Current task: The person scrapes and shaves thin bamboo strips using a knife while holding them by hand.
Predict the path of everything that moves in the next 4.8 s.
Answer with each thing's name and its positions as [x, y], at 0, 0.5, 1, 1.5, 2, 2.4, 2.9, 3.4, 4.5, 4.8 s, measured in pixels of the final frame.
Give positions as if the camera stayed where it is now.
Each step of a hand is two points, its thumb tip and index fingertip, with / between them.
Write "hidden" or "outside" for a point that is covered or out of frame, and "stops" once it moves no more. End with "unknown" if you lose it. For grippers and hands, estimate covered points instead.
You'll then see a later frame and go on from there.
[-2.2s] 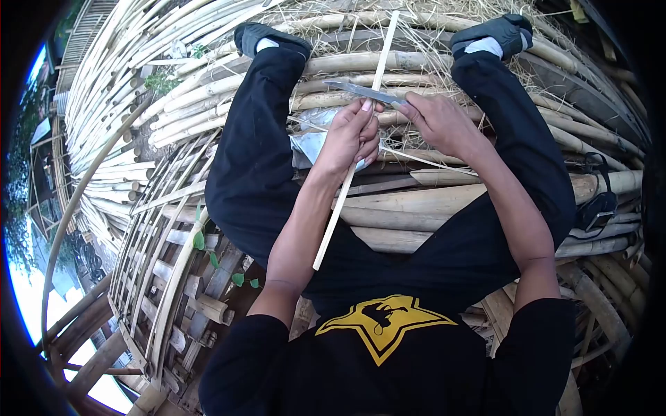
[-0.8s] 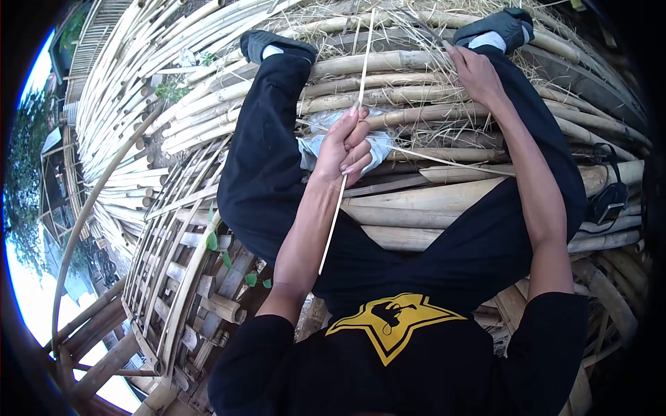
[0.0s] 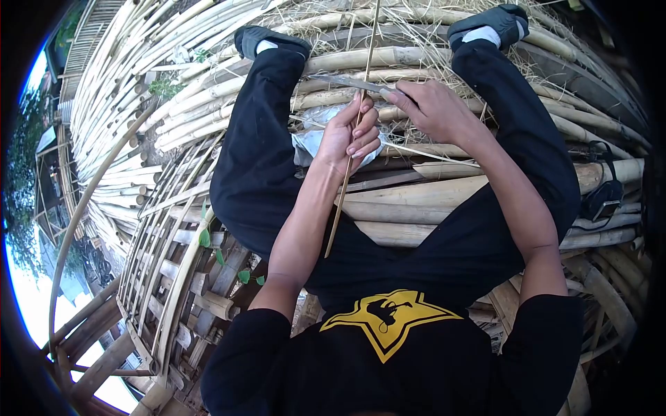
thin bamboo strip: [358, 123] [348, 132] [356, 126] [354, 138] [348, 130] [356, 141] [371, 152] [292, 101] [373, 65] [373, 63]
black-handled knife: [377, 89] [433, 44] [386, 90] [446, 42] [372, 90] [437, 48] [402, 73] [394, 94] [404, 66] [379, 85]
left hand: [356, 94]/[364, 108] [347, 101]/[358, 116] [362, 97]/[370, 113] [359, 109]/[367, 124] [359, 100]/[366, 108] [368, 113]/[371, 123] [390, 116]/[404, 123] [335, 89]/[376, 117] [359, 94]/[377, 99] [359, 93]/[376, 101]
right hand: [392, 95]/[411, 101] [438, 45]/[450, 58] [393, 95]/[412, 102] [450, 45]/[461, 58] [381, 94]/[403, 102] [442, 52]/[452, 63] [417, 88]/[415, 68] [403, 112]/[409, 99] [402, 70]/[402, 91] [387, 92]/[399, 101]

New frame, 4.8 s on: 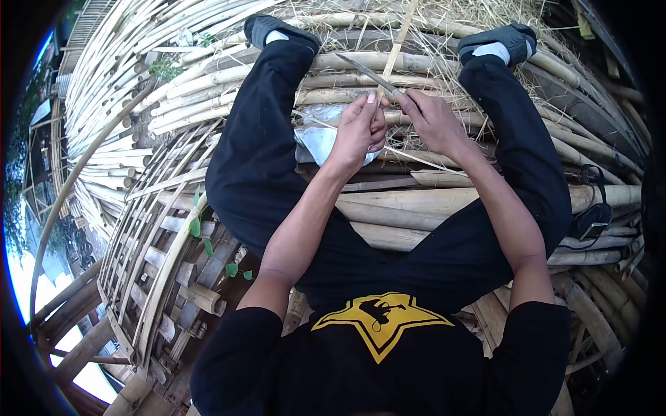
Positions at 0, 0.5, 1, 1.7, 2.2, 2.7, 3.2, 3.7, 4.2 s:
black-handled knife: [391, 88] [389, 97] [420, 68] [406, 84] [407, 85] [405, 86] [414, 79] [438, 62] [415, 89]
left hand: [372, 94]/[388, 104] [366, 93]/[379, 104] [370, 100]/[381, 109] [372, 110]/[365, 113] [373, 104]/[366, 111] [373, 103]/[366, 110] [375, 102]/[369, 108] [367, 110]/[362, 117] [371, 109]/[364, 118]
right hand: [400, 96]/[408, 107] [397, 104]/[412, 108] [425, 74]/[436, 79] [408, 90]/[427, 94] [408, 96]/[412, 115] [407, 90]/[417, 98] [415, 84]/[430, 102] [434, 73]/[443, 84] [416, 102]/[426, 101]

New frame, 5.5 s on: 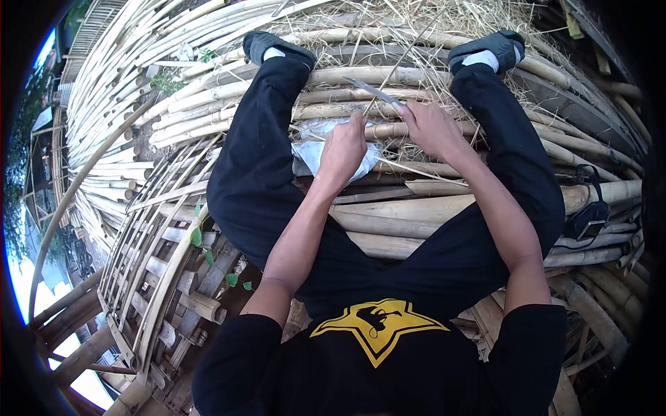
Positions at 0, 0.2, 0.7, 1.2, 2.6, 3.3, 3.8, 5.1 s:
thin bamboo strip: [388, 77] [389, 83] [382, 78] [385, 93] [249, 48] [419, 98] [396, 90] [382, 99]
black-handled knife: [394, 103] [403, 98] [384, 109] [399, 101] [435, 61] [452, 70] [409, 79] [433, 73]
left hand: [364, 124]/[359, 129] [361, 129]/[359, 130] [360, 121]/[355, 127] [364, 132]/[358, 137] [246, 134]/[254, 148] [397, 136]/[404, 147] [388, 125]/[392, 134] [366, 134]/[363, 140]
right hand: [400, 111]/[413, 117] [412, 101]/[424, 109] [397, 111]/[409, 118] [405, 102]/[418, 110] [437, 66]/[447, 75] [431, 72]/[435, 83] [409, 90]/[420, 102] [438, 78]/[446, 87]

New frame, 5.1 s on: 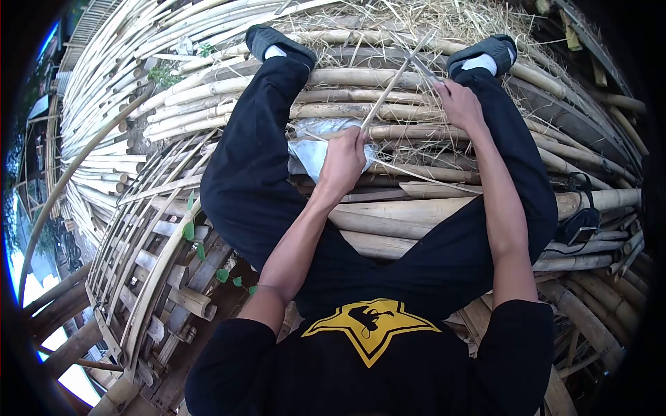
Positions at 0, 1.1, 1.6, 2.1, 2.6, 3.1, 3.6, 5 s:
thin bamboo strip: [382, 100] [399, 107] [365, 96] [365, 105] [361, 96] [373, 106] [355, 88] [378, 105]
black-handled knife: [432, 77] [427, 77] [384, 106] [407, 86] [392, 82] [408, 89] [485, 42] [444, 61]
left hand: [364, 133]/[361, 139] [397, 127]/[401, 131] [366, 104]/[368, 107] [367, 110]/[366, 115] [363, 103]/[363, 103] [375, 110]/[375, 101] [358, 98]/[361, 96] [377, 104]/[383, 115]
right hand: [437, 83]/[444, 92] [410, 83]/[410, 88] [393, 113]/[405, 116] [414, 92]/[426, 98] [401, 90]/[416, 99] [413, 92]/[428, 95] [484, 44]/[484, 67] [443, 65]/[426, 77]

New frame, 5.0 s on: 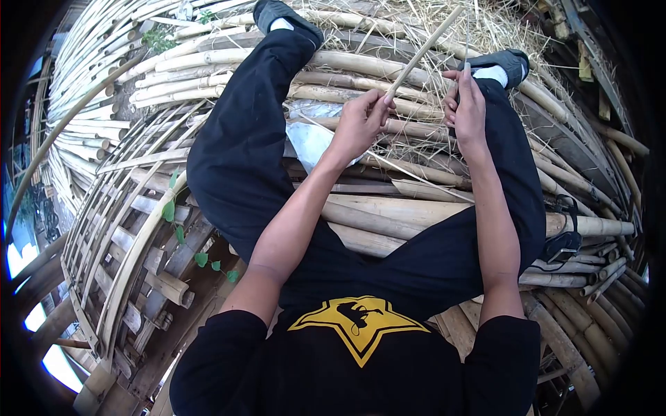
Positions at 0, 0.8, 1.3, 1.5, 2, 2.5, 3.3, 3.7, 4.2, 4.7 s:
thin bamboo strip: [388, 100] [355, 147] [347, 166] [342, 174] [344, 161] [342, 164] [354, 168] [366, 179] [345, 170] [344, 173]
black-handled knife: [465, 69] [394, 103] [385, 119] [417, 106] [383, 124] [388, 120] [416, 102] [417, 104] [379, 121] [379, 125]
left hand: [388, 99]/[392, 110] [376, 117]/[387, 113] [372, 130]/[380, 128] [368, 137]/[377, 135] [367, 129]/[373, 128] [364, 131]/[370, 130] [377, 142]/[382, 144] [393, 144]/[396, 150] [373, 123]/[382, 130] [373, 131]/[378, 135]
right hand: [465, 72]/[443, 80] [403, 111]/[417, 119] [393, 125]/[403, 135] [420, 110]/[425, 121] [388, 128]/[396, 137] [393, 124]/[406, 132] [399, 97]/[397, 110] [398, 106]/[406, 117] [390, 128]/[398, 136] [390, 132]/[400, 139]

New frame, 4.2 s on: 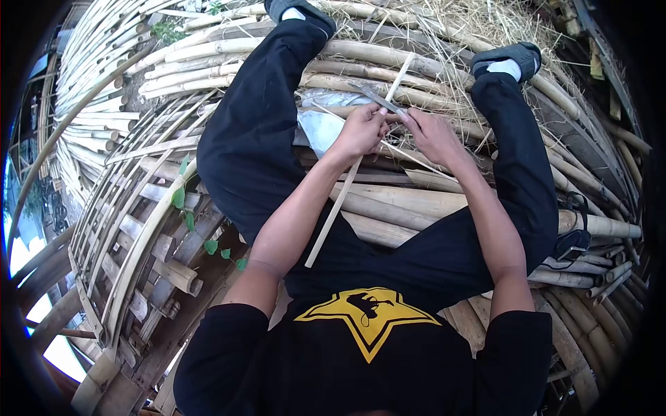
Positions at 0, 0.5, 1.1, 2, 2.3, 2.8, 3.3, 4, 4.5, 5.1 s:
thin bamboo strip: [359, 158] [358, 161] [352, 170] [347, 170] [349, 158] [353, 163] [346, 163] [349, 161] [357, 169] [355, 164]
black-handled knife: [393, 109] [393, 114] [427, 97] [447, 98] [418, 87] [449, 98] [396, 105] [399, 97] [449, 89] [445, 95]
left hand: [387, 111]/[396, 118] [387, 119]/[392, 124] [386, 127]/[391, 132] [374, 133]/[376, 136] [374, 107]/[383, 116] [377, 123]/[381, 133] [371, 113]/[376, 124] [371, 108]/[377, 121] [381, 125]/[382, 138] [379, 126]/[378, 141]
right hand: [404, 117]/[412, 125] [405, 120]/[414, 128] [436, 99]/[443, 110] [449, 99]/[455, 112] [423, 90]/[426, 104] [453, 99]/[459, 113] [403, 110]/[411, 122] [406, 102]/[418, 119] [450, 88]/[460, 105] [451, 94]/[460, 112]

